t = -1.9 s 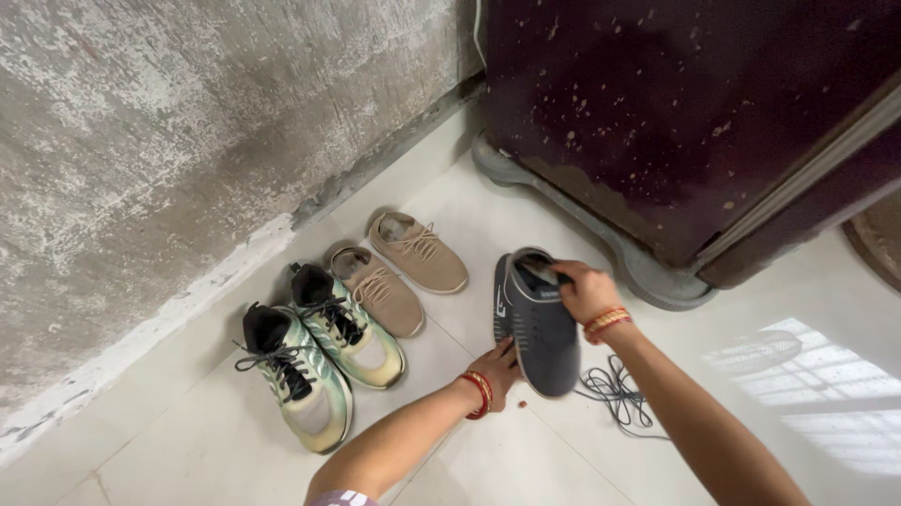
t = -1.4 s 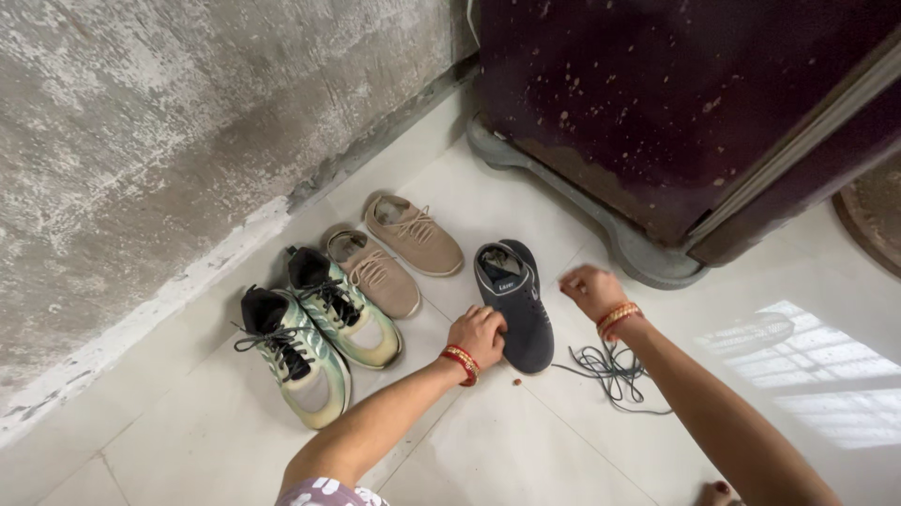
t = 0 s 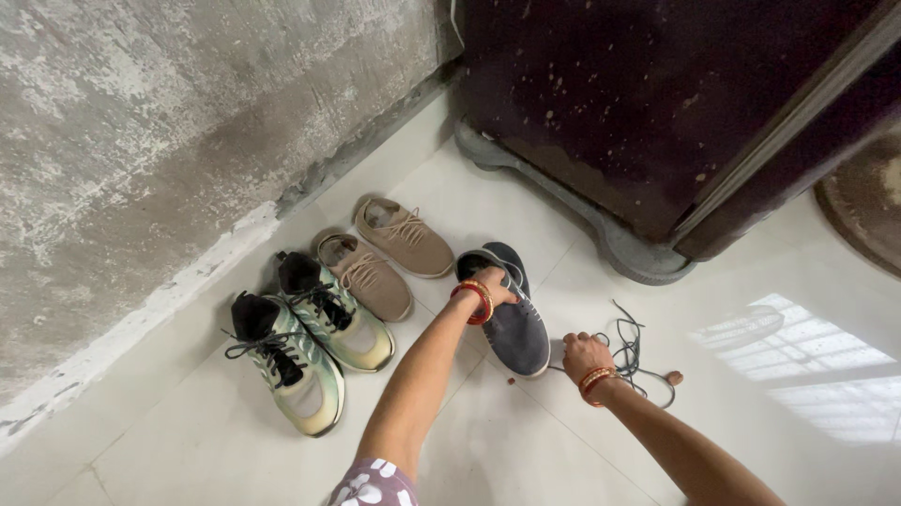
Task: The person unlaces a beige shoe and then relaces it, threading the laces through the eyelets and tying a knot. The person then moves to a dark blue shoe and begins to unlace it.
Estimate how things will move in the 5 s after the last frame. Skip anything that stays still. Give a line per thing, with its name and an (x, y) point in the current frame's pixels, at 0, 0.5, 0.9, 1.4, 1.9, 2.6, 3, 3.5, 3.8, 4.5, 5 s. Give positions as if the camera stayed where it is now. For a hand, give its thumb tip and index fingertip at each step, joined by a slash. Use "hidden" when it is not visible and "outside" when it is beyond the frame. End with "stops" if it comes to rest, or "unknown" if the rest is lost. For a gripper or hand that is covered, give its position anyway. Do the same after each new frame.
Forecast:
dark blue shoe: (507, 315) (510, 317) (505, 307) (507, 300) (510, 300) (509, 300) (507, 307) (502, 307) (507, 305) (502, 286) (511, 287)
dark shoelace: (617, 363) (571, 357) (560, 342) (557, 337) (553, 330) (556, 327) (559, 333) (543, 300) (565, 322) (538, 261) (559, 279)
left hand: (516, 300)/(501, 275) (516, 292)/(507, 298) (520, 291)/(517, 295) (525, 291)/(519, 296) (527, 288)/(524, 293) (528, 288)/(522, 296) (526, 294)/(523, 296) (521, 299)/(522, 295) (517, 292)/(510, 267) (513, 276)/(519, 259) (540, 318)/(537, 312)
right hand: (572, 352)/(569, 343) (553, 307)/(549, 296) (546, 309)/(544, 299) (550, 308)/(548, 301) (549, 301)/(560, 301) (551, 296)/(568, 306) (555, 302)/(562, 307) (539, 306)/(535, 296) (540, 306)/(541, 302) (572, 215)/(573, 214) (592, 217)/(596, 217)

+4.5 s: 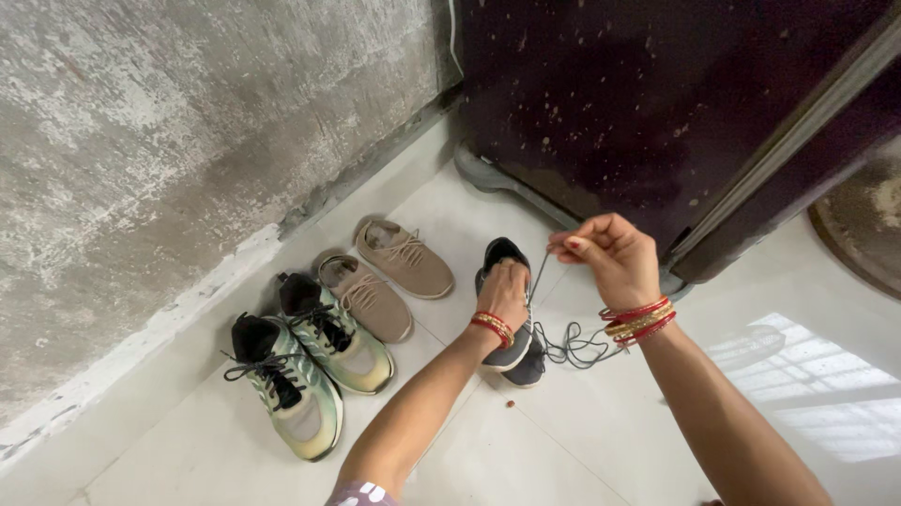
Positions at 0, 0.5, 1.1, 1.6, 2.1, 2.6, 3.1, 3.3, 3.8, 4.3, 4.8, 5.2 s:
dark blue shoe: (505, 309) (516, 309) (527, 323) stops
dark shoelace: (541, 281) (562, 300) (557, 344) (586, 316) (564, 329) (559, 270) (542, 258) (538, 261) (568, 306) (593, 296) (483, 267) (643, 316)
left hand: (516, 297)/(522, 280) (544, 339)/(541, 333) (536, 337)/(537, 330) (569, 317)/(572, 314) (545, 283)/(543, 282) (547, 250)/(549, 244) (533, 237)/(544, 245) (524, 230)/(534, 241) (504, 259)/(494, 236) (455, 220)/(458, 205) (416, 175)/(417, 156) (418, 262)/(434, 239)
right hand: (574, 237)/(575, 236) (594, 240)/(597, 239) (576, 348)/(570, 348) (625, 332)/(619, 308) (622, 321)/(621, 322) (607, 247)/(603, 239) (556, 285)/(548, 264) (557, 271)/(557, 264) (585, 271)/(576, 255) (782, 196)/(776, 192) (645, 287)/(636, 269) (806, 223)/(807, 184)

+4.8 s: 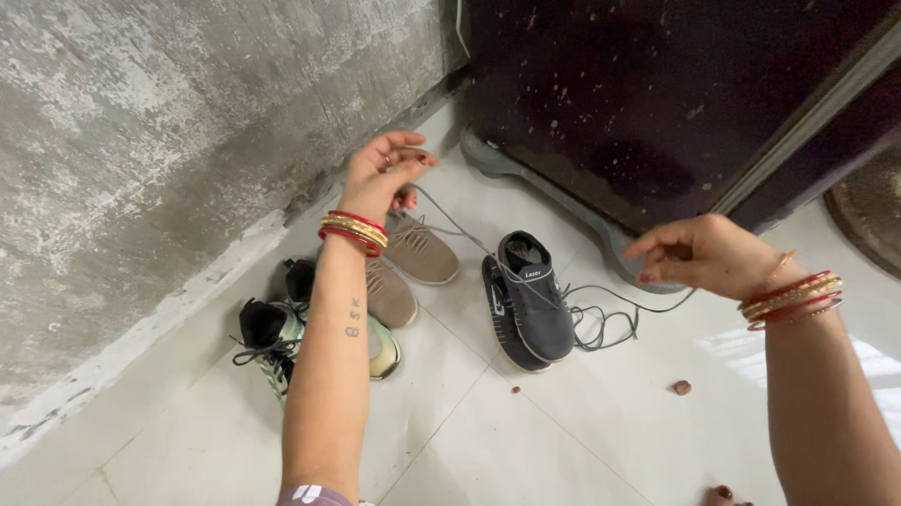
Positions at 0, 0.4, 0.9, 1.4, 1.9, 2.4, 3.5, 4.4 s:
dark shoelace: (486, 253) (647, 300) (566, 318) (561, 301) (574, 315) (531, 336) (527, 351) (524, 347)
left hand: (417, 161)/(418, 142) (421, 250)/(437, 227) (544, 274)/(554, 255) (490, 271)/(503, 269) (488, 276)/(500, 257) (529, 292)/(533, 259) (514, 319)/(514, 313) (512, 312)/(511, 310)
right hand: (650, 271)/(640, 253) (814, 201)/(816, 161) (551, 295)/(542, 250) (589, 308)/(577, 312) (591, 300)/(596, 303) (547, 297)/(541, 287) (542, 320)/(538, 318) (541, 312)/(539, 300)

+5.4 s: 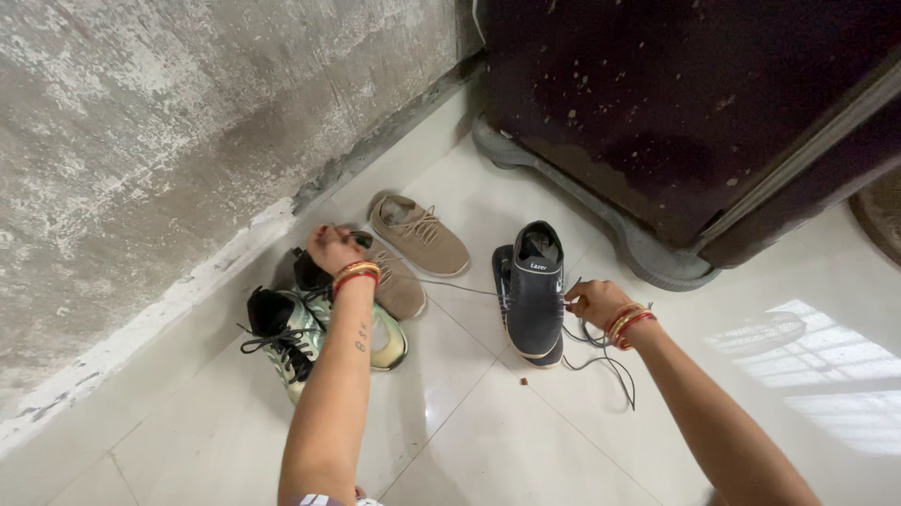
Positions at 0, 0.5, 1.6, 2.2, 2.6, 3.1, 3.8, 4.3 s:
dark shoelace: (472, 290) (532, 301) (565, 321) (566, 322) (562, 312) (553, 303) (575, 265) (534, 293)
left hand: (331, 226)/(325, 224) (469, 247)/(470, 242) (535, 296)/(535, 272) (537, 295)/(534, 279) (533, 293)/(527, 285) (541, 302)/(527, 297) (539, 307)/(536, 303) (499, 271)/(501, 265)
right hand: (569, 304)/(565, 295) (580, 274)/(566, 276) (564, 296)/(558, 286) (568, 295)/(561, 287) (569, 300)/(560, 290) (563, 303)/(558, 293) (636, 205)/(630, 204) (634, 218)/(627, 214)

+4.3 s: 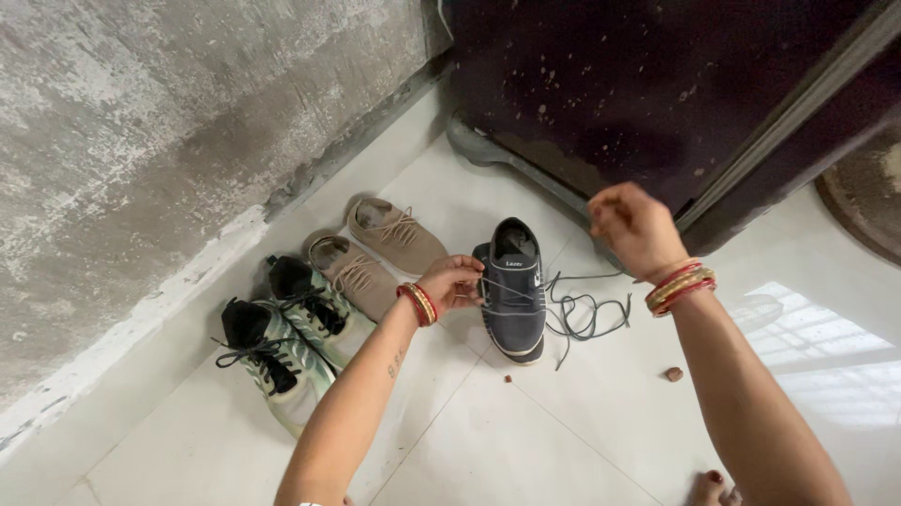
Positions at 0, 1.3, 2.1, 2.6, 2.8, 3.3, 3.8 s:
left hand: (476, 275)/(479, 269) (500, 281)/(501, 248) (510, 290)/(510, 278) (487, 287)/(486, 280) (490, 293)/(488, 285) stops
right hand: (604, 216)/(596, 211) (504, 297)/(500, 271) (510, 298)/(507, 284) (522, 301)/(519, 298) (517, 304)/(515, 304) (513, 304)/(510, 301) (509, 303)/(511, 299)

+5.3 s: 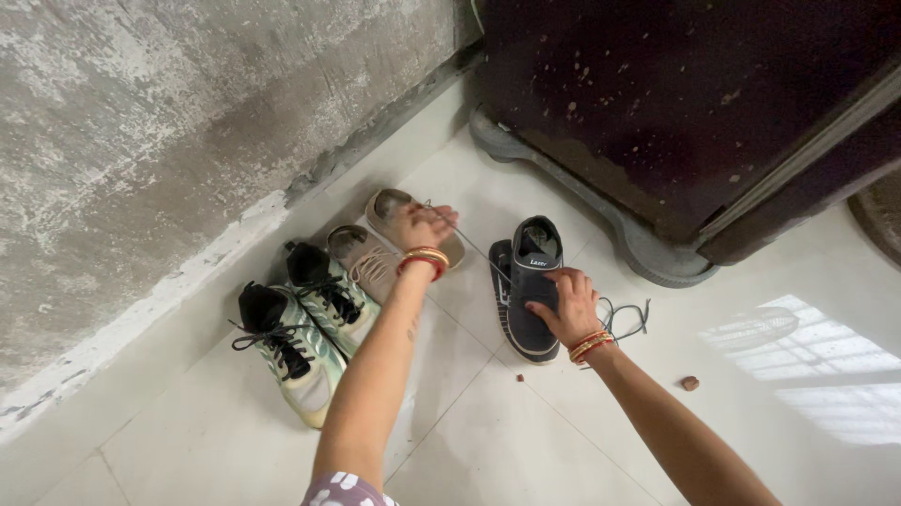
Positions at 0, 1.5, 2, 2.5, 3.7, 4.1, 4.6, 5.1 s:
dark blue shoe: (535, 287) (525, 287) (525, 287) (522, 290) (549, 284) (558, 276) (520, 288) (500, 290)
dark shoelace: (481, 254) (532, 291) (531, 292) (509, 291) (555, 285) (473, 288) (541, 287) (560, 281)
left hand: (429, 216)/(422, 202) (423, 226)/(421, 225) (438, 245)/(429, 239) (499, 286)/(489, 285) (417, 231)/(407, 227) (542, 304)/(522, 299) (513, 335)/(496, 315) (493, 326)/(474, 303)
right hand: (531, 306)/(549, 275) (618, 247)/(618, 255) (613, 257)/(626, 250) (522, 325)/(523, 282) (636, 261)/(629, 266) (571, 302)/(581, 283) (558, 288)/(552, 279) (674, 251)/(683, 246)

